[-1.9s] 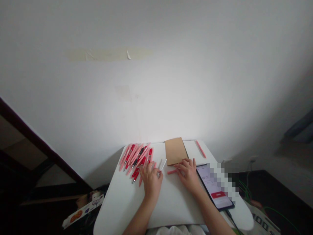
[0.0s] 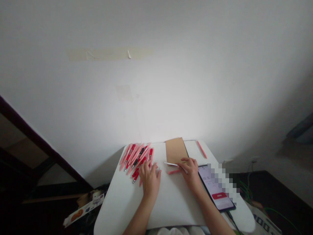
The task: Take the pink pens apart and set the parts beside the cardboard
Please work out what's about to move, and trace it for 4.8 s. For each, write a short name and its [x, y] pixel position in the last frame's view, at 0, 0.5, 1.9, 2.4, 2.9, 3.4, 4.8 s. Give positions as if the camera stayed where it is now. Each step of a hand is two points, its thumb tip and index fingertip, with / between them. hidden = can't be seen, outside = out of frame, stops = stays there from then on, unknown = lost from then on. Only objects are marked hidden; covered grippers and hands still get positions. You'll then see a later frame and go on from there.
pink pen front section: hidden hidden [155, 163] [155, 163] [155, 165] [155, 167] [161, 167]
left hand: [158, 170]/[157, 165] [157, 169]/[158, 169] [160, 169]/[162, 170] [159, 169]/[161, 170] [157, 168]/[158, 164] [153, 170]/[153, 165] [156, 168]/[158, 166]

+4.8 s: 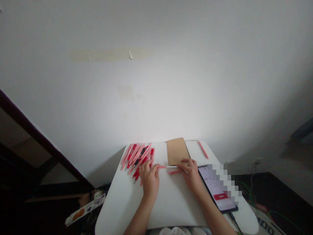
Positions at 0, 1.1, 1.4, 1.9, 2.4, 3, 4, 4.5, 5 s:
pink pen body: [175, 172] [175, 172] [175, 172] [175, 172] [175, 172] [178, 168] [179, 165] [174, 167] [172, 168]
right hand: [180, 167]/[176, 165] [179, 166]/[178, 165] [178, 167]/[176, 166] [180, 166]/[178, 159] [177, 171]/[174, 169] [180, 167]/[178, 167] [183, 165]/[180, 164] [180, 167]/[177, 166] [179, 168]/[176, 167]

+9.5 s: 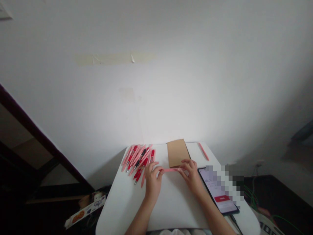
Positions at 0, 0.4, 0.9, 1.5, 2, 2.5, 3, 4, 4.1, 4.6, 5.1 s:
pink pen body: [173, 170] [173, 169] [173, 170] [173, 169] [173, 170] [173, 170] [173, 168] [173, 168] [173, 168] [179, 168] [187, 169]
left hand: [163, 169]/[163, 170] [162, 169]/[163, 170] [162, 169]/[163, 170] [161, 169]/[162, 171] [162, 169]/[163, 170] [161, 169]/[162, 171] [162, 169]/[162, 167] [164, 169]/[163, 169] [163, 169]/[163, 169] [168, 172]/[167, 171] [169, 174]/[167, 166]
right hand: [178, 169]/[179, 168] [177, 171]/[179, 166] [179, 168]/[179, 169] [178, 169]/[178, 168] [179, 169]/[179, 169] [178, 170]/[179, 169] [179, 168]/[179, 167] [179, 168]/[180, 164] [179, 168]/[180, 165] [184, 169]/[185, 166] [193, 160]/[189, 159]

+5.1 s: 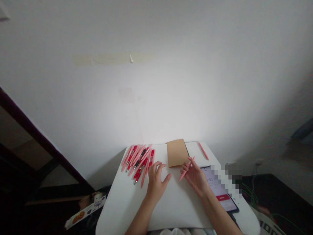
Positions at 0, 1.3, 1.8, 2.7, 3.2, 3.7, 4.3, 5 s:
pink pen body: [187, 169] [189, 170] [189, 171] [190, 172] [187, 163] [185, 162] [183, 153] [181, 155]
brown cardboard notebook: [178, 153] [178, 153] [178, 153] [172, 161] [173, 164] [172, 174] stops
left hand: [169, 174]/[166, 166] [165, 174]/[166, 170] [165, 175]/[167, 170] [173, 185]/[173, 179] [169, 172]/[167, 162] [169, 175]/[166, 167] [170, 174]/[170, 164] [170, 174]/[171, 164]
right hand: [192, 159]/[188, 159] [199, 159]/[195, 169] [200, 158]/[196, 167] [196, 159]/[188, 159] [183, 165]/[184, 163] [179, 160]/[177, 160] [176, 155]/[176, 157] [176, 156]/[176, 158]

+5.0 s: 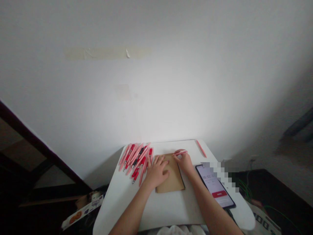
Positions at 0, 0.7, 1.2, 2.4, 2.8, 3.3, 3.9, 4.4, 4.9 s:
pink pen body: [179, 153] [181, 152] [182, 151] [188, 152] [188, 154] [188, 154] [185, 148] [193, 141] [195, 142]
right hand: [174, 155]/[174, 156] [175, 154]/[176, 156] [176, 154]/[177, 156] [191, 147]/[189, 147] [198, 147]/[191, 156] [200, 147]/[190, 155] [184, 146]/[183, 144] [195, 147]/[193, 144] [195, 142]/[196, 145]

